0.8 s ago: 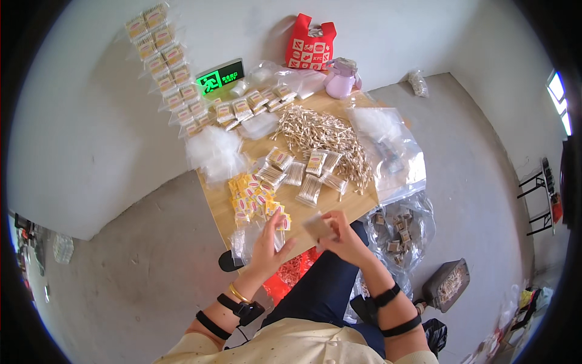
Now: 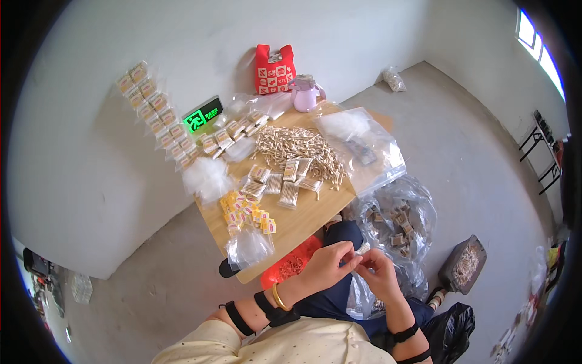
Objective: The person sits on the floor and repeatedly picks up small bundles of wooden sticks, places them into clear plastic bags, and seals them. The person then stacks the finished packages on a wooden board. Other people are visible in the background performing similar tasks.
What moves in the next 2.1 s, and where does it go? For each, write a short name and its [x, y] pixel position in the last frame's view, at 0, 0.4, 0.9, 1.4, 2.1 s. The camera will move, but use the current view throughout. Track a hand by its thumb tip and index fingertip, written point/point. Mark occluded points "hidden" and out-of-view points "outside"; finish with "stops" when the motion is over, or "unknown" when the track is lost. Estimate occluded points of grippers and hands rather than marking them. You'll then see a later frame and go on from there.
clear packet of cotton swabs: [361, 250] [367, 257] [366, 263] [364, 249] [367, 240]
left hand: [358, 260]/[351, 256] [365, 264]/[361, 263] [355, 243]/[362, 254] [358, 231]/[358, 227] [356, 214]/[350, 202]
right hand: [356, 265]/[361, 264] [366, 270]/[371, 270] [392, 262]/[391, 259] [382, 236]/[380, 237] [391, 227]/[382, 226]

